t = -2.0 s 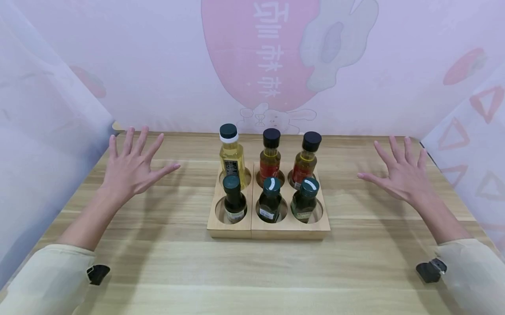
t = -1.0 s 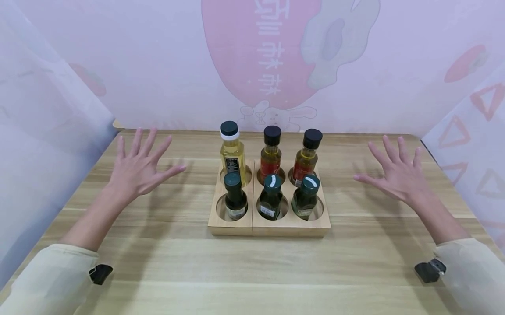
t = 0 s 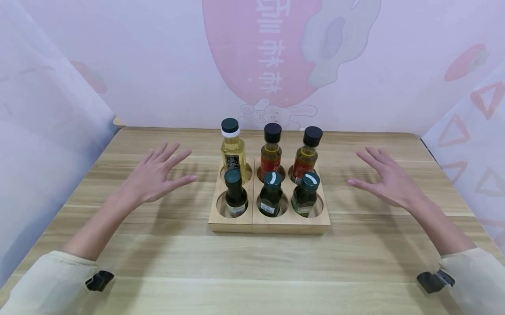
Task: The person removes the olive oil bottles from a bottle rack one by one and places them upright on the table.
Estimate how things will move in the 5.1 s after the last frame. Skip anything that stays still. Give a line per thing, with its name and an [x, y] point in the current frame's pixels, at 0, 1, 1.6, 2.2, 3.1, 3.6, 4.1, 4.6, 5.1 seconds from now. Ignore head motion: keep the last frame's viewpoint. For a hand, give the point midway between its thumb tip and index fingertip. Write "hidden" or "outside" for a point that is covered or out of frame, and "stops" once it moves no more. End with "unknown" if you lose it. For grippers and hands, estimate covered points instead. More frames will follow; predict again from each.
left hand: [184, 164] [193, 164] [199, 160] [206, 165] [219, 178] [224, 179] stops
right hand: [343, 166] [315, 194] [312, 201] stops

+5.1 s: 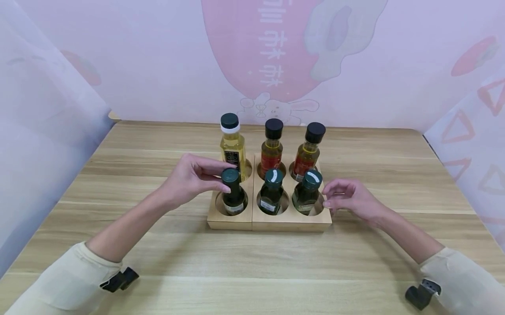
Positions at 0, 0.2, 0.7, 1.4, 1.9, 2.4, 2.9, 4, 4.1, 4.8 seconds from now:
small dark green olive oil bottle: [233, 192] [232, 192] [228, 190] [223, 181] [215, 174] [206, 168] [198, 163] [188, 149] [188, 147] [186, 142]
left hand: [224, 179] [223, 179] [218, 175] [210, 165] [200, 155] [191, 147] [182, 142] [173, 129] [173, 127] [172, 123]

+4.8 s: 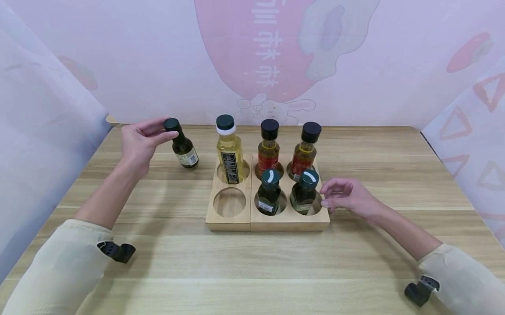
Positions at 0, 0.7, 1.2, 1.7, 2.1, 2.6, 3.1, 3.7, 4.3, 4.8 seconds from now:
left hand: [168, 125] [165, 122] [165, 122] [165, 121] [165, 122] [165, 122] [165, 122] [159, 124] [158, 130] [175, 137]

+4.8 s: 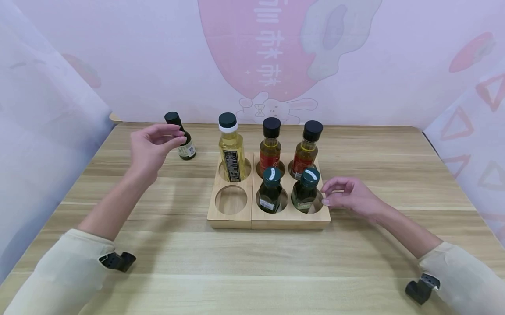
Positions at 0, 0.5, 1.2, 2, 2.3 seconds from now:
left hand: [177, 134] [199, 140] [214, 133] [221, 127] [224, 128]

